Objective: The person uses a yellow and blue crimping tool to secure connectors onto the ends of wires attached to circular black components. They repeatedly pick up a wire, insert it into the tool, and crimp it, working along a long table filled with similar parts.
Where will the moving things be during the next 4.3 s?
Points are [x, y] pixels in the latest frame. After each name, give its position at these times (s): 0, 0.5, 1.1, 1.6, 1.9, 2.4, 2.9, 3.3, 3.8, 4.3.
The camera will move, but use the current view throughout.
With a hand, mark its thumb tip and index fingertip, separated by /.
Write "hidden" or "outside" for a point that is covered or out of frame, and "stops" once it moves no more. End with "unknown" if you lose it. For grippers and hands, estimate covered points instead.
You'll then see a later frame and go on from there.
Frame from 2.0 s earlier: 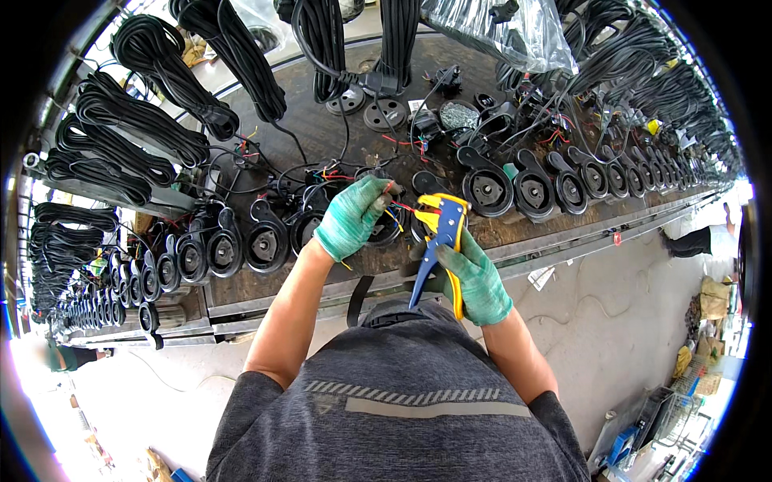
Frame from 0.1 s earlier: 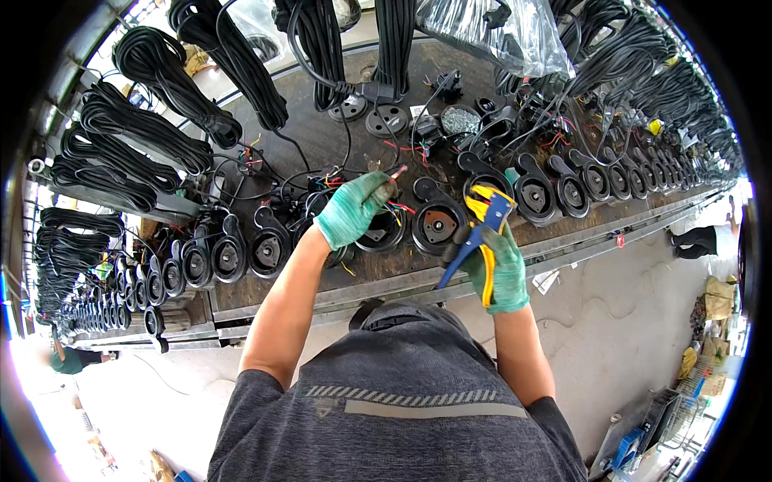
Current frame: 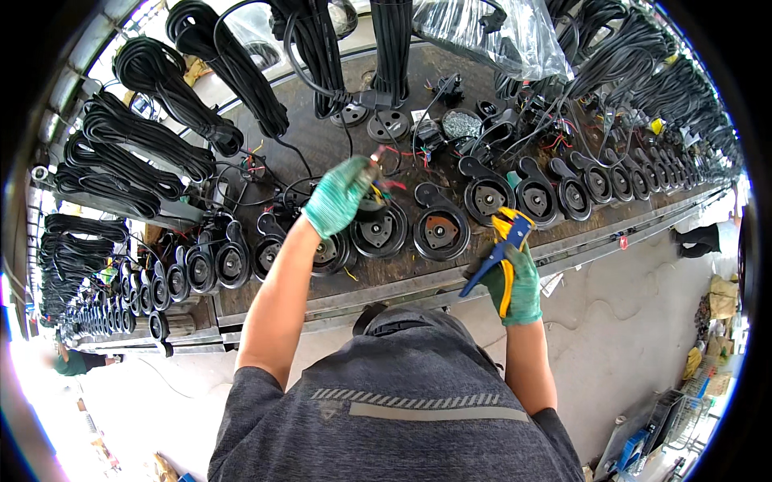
yellow and blue crimping tool: [513, 237] [549, 279] [564, 288] [522, 231] [465, 216] [461, 212] [469, 214] [464, 216] [466, 180] [454, 191]
black motor housing with wires: [368, 198] [331, 163] stops
black motor housing with wires: [428, 135] [428, 135] [429, 132] [433, 171] [432, 188] [432, 186] [437, 184] [439, 185] [433, 184] [424, 190]
left hand: [373, 171]/[374, 169] [383, 162]/[384, 152] [421, 126]/[421, 120] [427, 208]/[440, 192] [434, 237]/[440, 223] [437, 248]/[442, 236] [425, 220]/[420, 202] [434, 197]/[429, 195] [434, 213]/[431, 207] [442, 216]/[440, 205]
right hand: [511, 246]/[502, 230] [548, 283]/[543, 274] [561, 290]/[552, 285] [511, 252]/[503, 233] [458, 234]/[457, 188] [454, 231]/[455, 187] [461, 236]/[460, 194] [462, 238]/[456, 200] [453, 200]/[449, 164] [451, 211]/[443, 173]

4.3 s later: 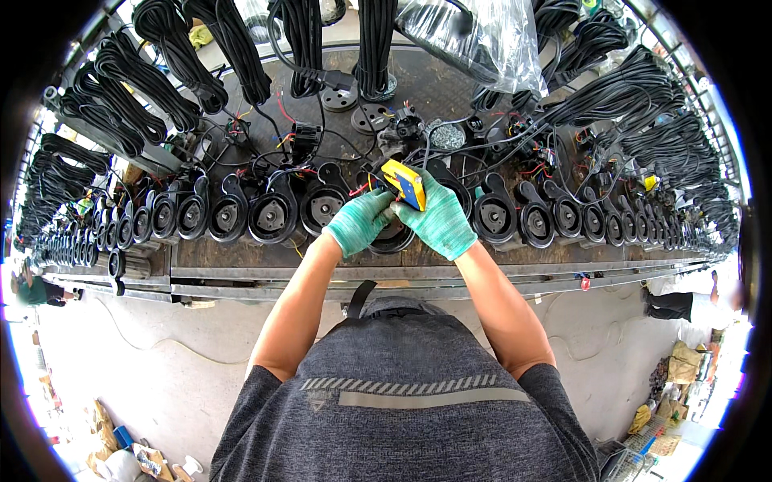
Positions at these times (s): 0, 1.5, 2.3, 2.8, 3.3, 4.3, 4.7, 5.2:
yellow and blue crimping tool: [407, 187] [442, 213] [436, 216] [460, 209] [516, 268] [511, 297] [446, 217] [378, 289]
black motor housing with wires: [379, 181] [383, 170] [390, 171] [387, 165] [359, 129] hidden hidden hidden
black motor housing with wires: hidden hidden hidden hidden hidden [374, 132] [404, 227] [398, 237]
left hand: [393, 210]/[395, 200] [395, 205]/[397, 195] [400, 215]/[403, 201] [390, 193]/[392, 183] [353, 114]/[352, 110] [389, 99]/[391, 104] [382, 251]/[387, 236] [362, 180]/[377, 170]
right hand: [398, 205]/[399, 168] [442, 216]/[427, 203] [436, 215]/[429, 204] [460, 214]/[447, 197] [522, 268]/[507, 263] [501, 299]/[496, 290] [433, 230]/[419, 215] [386, 306]/[376, 276]

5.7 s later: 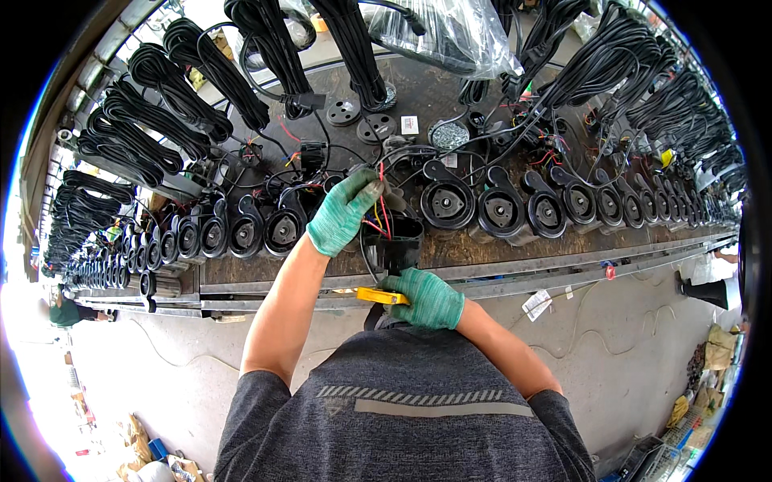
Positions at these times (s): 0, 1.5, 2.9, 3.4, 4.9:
yellow and blue crimping tool: [382, 296] [456, 210] [458, 218] [538, 252] [482, 215]
black motor housing with wires: [393, 246] [396, 244] [396, 231] [367, 142] hidden
left hand: [381, 187]/[389, 190] [407, 239]/[407, 226] [402, 215]/[400, 205] [379, 90]/[376, 82] [371, 188]/[374, 179]
right hand: [396, 309]/[381, 283] [428, 227]/[430, 207] [466, 228]/[443, 218] [545, 256]/[526, 255] [462, 234]/[460, 210]

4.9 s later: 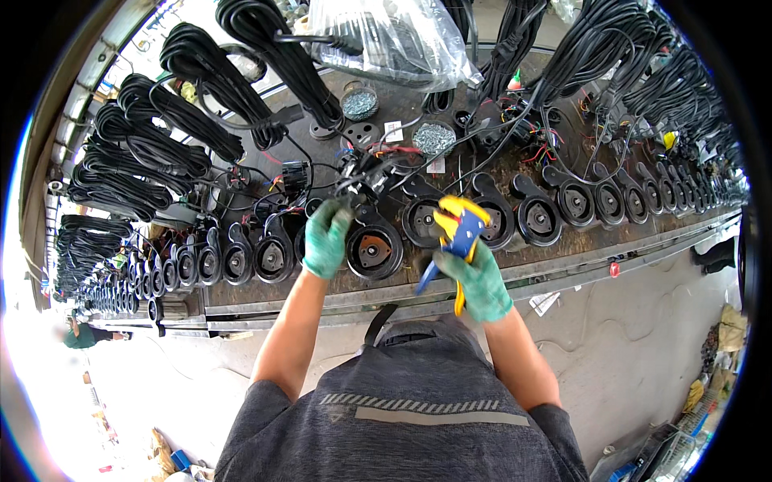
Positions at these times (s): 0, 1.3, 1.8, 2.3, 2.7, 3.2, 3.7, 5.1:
yellow and blue crimping tool: [462, 235] [427, 234] [430, 233] [430, 239] [427, 241] [437, 233] [537, 269] [612, 294]
black motor housing with wires: [364, 176] [377, 255] [378, 248] [383, 254] [381, 254] [380, 253] [366, 175] hidden
left hand: [348, 211]/[353, 200] [398, 239]/[389, 229] [375, 213]/[383, 208] [392, 229]/[393, 217] [392, 233]/[390, 219] [393, 226]/[392, 215] [382, 137]/[381, 128] [519, 137]/[525, 133]
right hand: [440, 257]/[439, 231] [402, 254]/[415, 219] [413, 249]/[417, 232] [429, 253]/[415, 246] [425, 257]/[415, 252] [438, 244]/[422, 240] [539, 277]/[522, 272] [609, 297]/[600, 289]

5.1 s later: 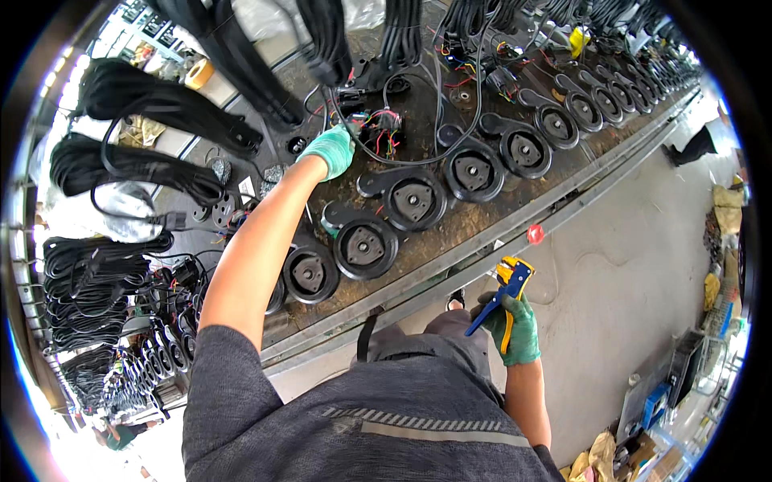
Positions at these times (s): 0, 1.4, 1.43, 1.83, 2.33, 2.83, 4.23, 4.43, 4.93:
yellow and blue crimping tool: [514, 286] [471, 244] [464, 242] [367, 230] [398, 214] [402, 244] [512, 220] [542, 237] [571, 272]
black motor housing with wires: [341, 135] [333, 189] [334, 192] [338, 210] [338, 208] [336, 210] [328, 177] [330, 151] [325, 159]
left hand: [345, 143]/[354, 132] [315, 238]/[320, 219] [315, 240]/[320, 220] [345, 251]/[348, 234] [356, 250]/[357, 230] [345, 240]/[345, 227] [314, 155]/[316, 145] [331, 162]/[320, 159] [346, 105]/[341, 104]
right hand: [507, 295]/[498, 283] [465, 277]/[455, 256] [454, 280]/[447, 259] [357, 266]/[362, 225] [371, 243]/[368, 221] [399, 256]/[387, 249] [510, 233]/[494, 227] [538, 243]/[525, 242] [567, 276]/[560, 273]

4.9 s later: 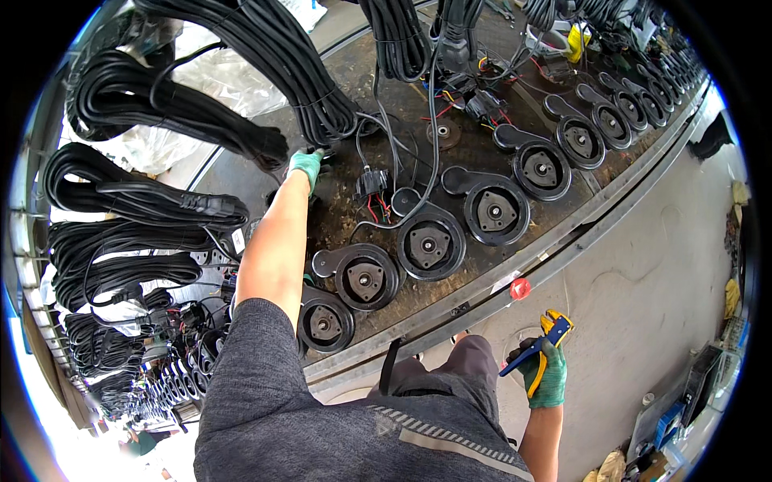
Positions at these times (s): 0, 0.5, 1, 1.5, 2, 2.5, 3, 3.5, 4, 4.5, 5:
yellow and blue crimping tool: [552, 335] [504, 303] [339, 327] [336, 310] [342, 316] [347, 340] [348, 349] [355, 334] [471, 314] [532, 319] [542, 298]
black motor housing with wires: [288, 228] [279, 243] [270, 259] [270, 259] [270, 259] [270, 259] [270, 259] [270, 259] hidden hidden hidden
black motor housing with wires: [311, 149] [323, 234] [314, 317] [305, 339] [307, 336] [316, 336] [319, 340] [322, 338] [265, 245] hidden hidden
black motor housing with wires: [373, 184] [373, 184] hidden hidden hidden hidden hidden hidden hidden [357, 215] [332, 182]
left hand: [321, 148]/[319, 147] [323, 274]/[326, 259] [316, 328]/[321, 315] [298, 342]/[286, 319] [320, 338]/[316, 319] [316, 333]/[314, 316] [326, 335]/[321, 324] [327, 332]/[324, 319] [248, 219]/[247, 206] [344, 210]/[358, 194] [319, 206]/[312, 197]
right hand: [545, 342]/[541, 333] [480, 332]/[476, 309] [316, 354]/[314, 319] [313, 336]/[312, 310] [318, 341]/[317, 309] [348, 366]/[345, 340] [349, 375]/[349, 348] [356, 360]/[359, 334] [465, 331]/[459, 315] [528, 331]/[517, 323] [539, 312]/[528, 303]

